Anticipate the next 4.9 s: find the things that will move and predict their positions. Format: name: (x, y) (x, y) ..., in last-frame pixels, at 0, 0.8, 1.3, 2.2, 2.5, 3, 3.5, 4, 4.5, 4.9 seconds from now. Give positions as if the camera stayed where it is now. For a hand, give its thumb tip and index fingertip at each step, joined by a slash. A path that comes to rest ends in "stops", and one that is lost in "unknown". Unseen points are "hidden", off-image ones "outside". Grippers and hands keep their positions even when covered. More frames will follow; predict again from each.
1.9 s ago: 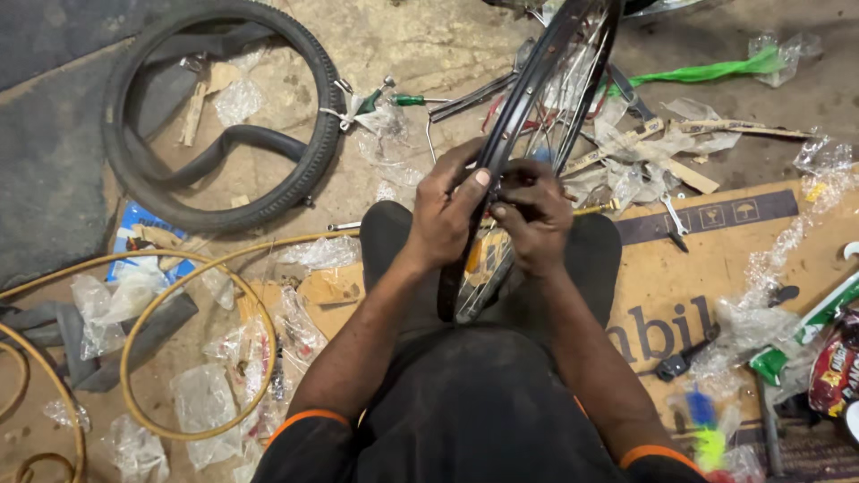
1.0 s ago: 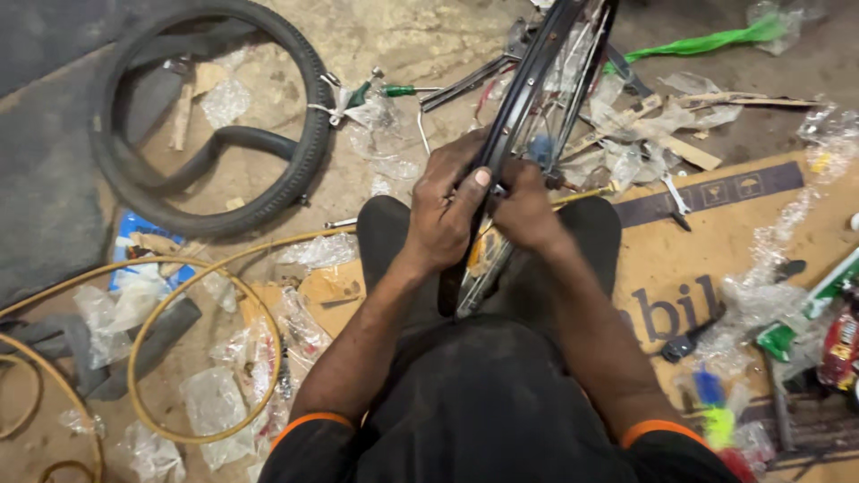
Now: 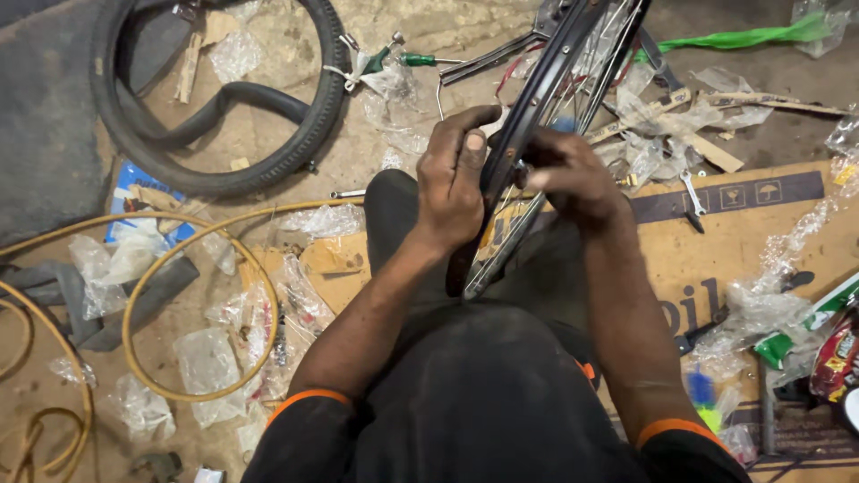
black spoked bicycle wheel: (550, 118) (570, 123) (561, 118) (553, 110) (555, 111) (558, 111) (545, 111) (555, 117) (551, 112) (552, 121)
left hand: (477, 131)/(488, 107) (505, 162)/(511, 125) (482, 146)/(498, 121) (480, 142)/(495, 128) (474, 134)/(494, 120) (487, 143)/(505, 118) (488, 142)/(486, 112) (502, 153)/(505, 123) (501, 152)/(506, 120) (492, 164)/(499, 124)
right hand: (538, 183)/(504, 148) (490, 177)/(498, 153) (501, 154)/(529, 161) (535, 178)/(507, 156) (490, 150)/(520, 161) (500, 155)/(520, 132) (503, 162)/(532, 139) (524, 181)/(530, 167) (512, 153)/(533, 157) (497, 160)/(499, 144)

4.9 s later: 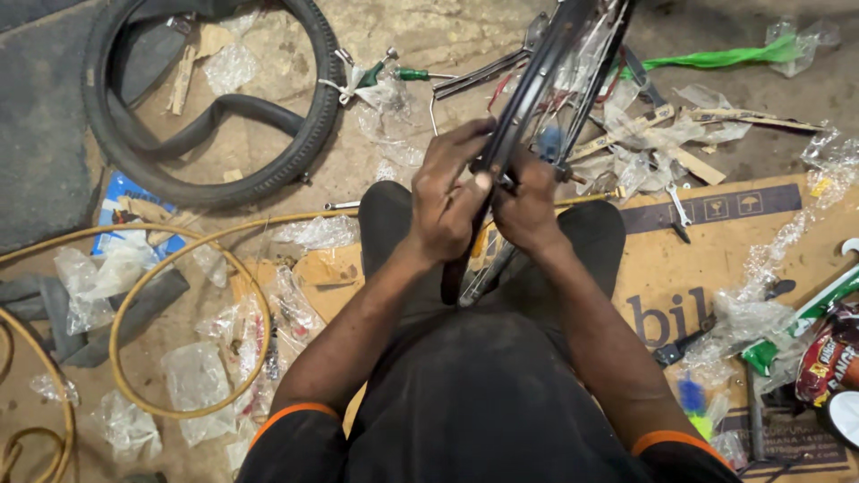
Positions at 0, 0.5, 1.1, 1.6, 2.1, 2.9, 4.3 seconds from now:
black spoked bicycle wheel: (540, 134) (546, 136) (544, 134) (557, 135) (552, 129) (548, 130) (555, 130)
small round metal spoke key: (505, 181) (524, 175) (498, 196) hidden hidden (497, 201) hidden
right hand: (488, 171)/(490, 156) (521, 194)/(533, 179) (498, 198)/(493, 169) (491, 181)/(475, 163) (483, 193)/(499, 162) (475, 206)/(474, 187) (497, 211)/(479, 179)

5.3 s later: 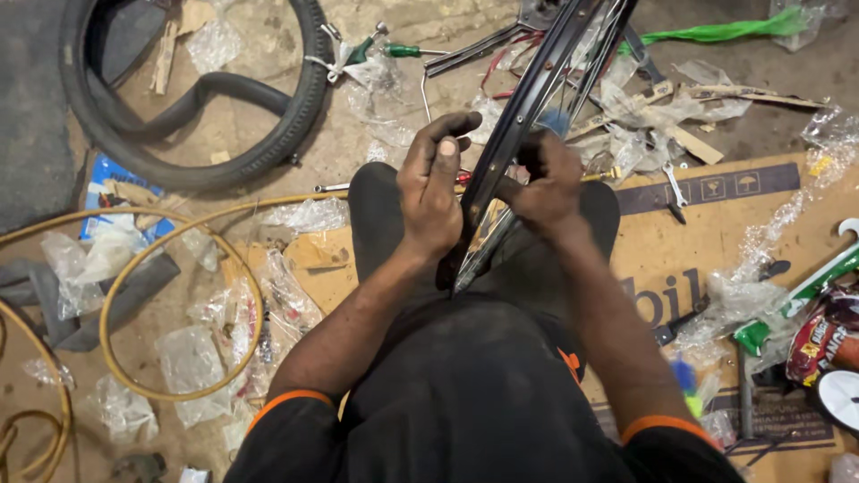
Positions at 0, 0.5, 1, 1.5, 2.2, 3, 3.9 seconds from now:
black spoked bicycle wheel: (542, 118) (562, 120) (597, 125) (602, 133) (552, 158) (562, 146) (556, 155)
left hand: (448, 140)/(463, 115) (496, 166)/(490, 128) (514, 154)/(517, 132) (507, 162)/(514, 145) (497, 128)/(505, 121) (485, 162)/(495, 141) (486, 158)/(503, 124)
right hand: (484, 176)/(514, 143) (488, 183)/(474, 158) (514, 172)/(512, 148) (501, 170)/(498, 146) (504, 186)/(501, 169) (511, 175)/(502, 154) (500, 166)/(495, 154)

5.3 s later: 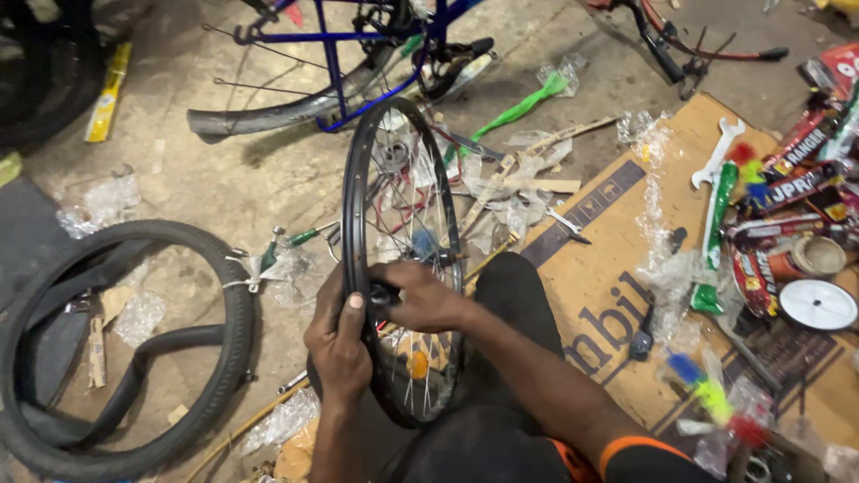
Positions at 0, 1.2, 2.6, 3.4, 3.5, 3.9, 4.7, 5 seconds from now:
black spoked bicycle wheel: (404, 258) (405, 269) stops
small round metal spoke key: (380, 297) (380, 293) (370, 307) (369, 306) (373, 307) (377, 327) (375, 294) (376, 306)
left hand: (353, 298)/(350, 265) (354, 303)/(354, 273) (348, 310)/(344, 278) (348, 312)/(348, 282) (350, 313)/(348, 281) (354, 333)/(355, 303) (354, 301)/(358, 276) (351, 314)/(351, 286)
right hand: (369, 310)/(359, 282) (384, 316)/(369, 279) (375, 332)/(379, 313) (377, 326)/(361, 293) (361, 322)/(368, 297) (389, 341)/(378, 299) (376, 302)/(385, 288) (376, 315)/(368, 295)

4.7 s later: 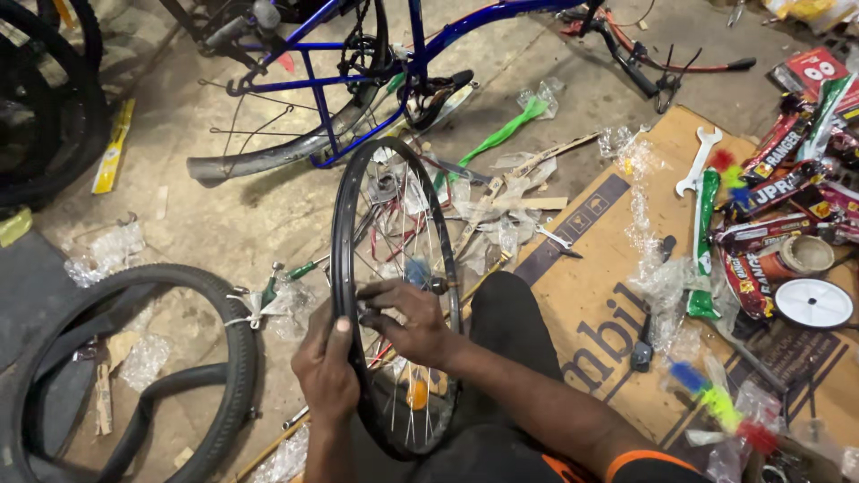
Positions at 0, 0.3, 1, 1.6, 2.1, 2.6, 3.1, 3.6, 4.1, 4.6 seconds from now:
small round metal spoke key: (364, 313) (367, 325) (371, 312) (373, 323) (375, 333) (371, 337) (368, 342) (364, 329) (366, 333) (369, 335)
left hand: (342, 321)/(347, 297) (341, 334)/(340, 307) (352, 327)/(351, 296) (357, 328)/(356, 298) (347, 330)/(344, 299) (349, 336)/(347, 305) (342, 340)/(340, 310) (341, 339)/(339, 309) (343, 340)/(341, 311) (347, 344)/(349, 315)
right hand: (366, 321)/(373, 307) (367, 334)/(359, 314) (379, 311)/(363, 306) (388, 332)/(386, 300) (380, 344)/(378, 323) (377, 349)/(380, 333) (372, 368)/(352, 322) (366, 349)/(361, 309) (372, 350)/(346, 319) (375, 355)/(373, 339)

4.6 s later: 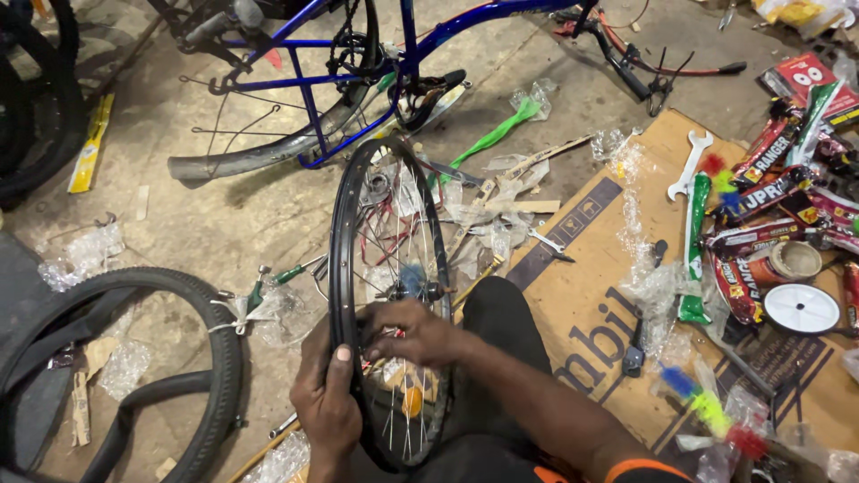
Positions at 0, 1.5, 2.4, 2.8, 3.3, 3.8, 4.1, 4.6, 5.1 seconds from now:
small round metal spoke key: (364, 338) (361, 336) (362, 331) (356, 333) (351, 329) (347, 336) (350, 332) (344, 334) (356, 325)
left hand: (341, 348)/(343, 319) (338, 344)/(336, 313) (340, 336)/(338, 305) (333, 339)/(330, 308) (331, 336)/(327, 305) (326, 338)/(324, 308) (327, 338)/(323, 309) (324, 343)/(319, 311) (329, 321)/(331, 310)
right hand: (369, 359)/(367, 342) (367, 355)/(341, 319) (367, 347)/(336, 314) (361, 347)/(335, 316) (359, 340)/(333, 316) (352, 351)/(329, 318) (357, 348)/(329, 316) (352, 362)/(332, 316) (346, 334)/(356, 318)

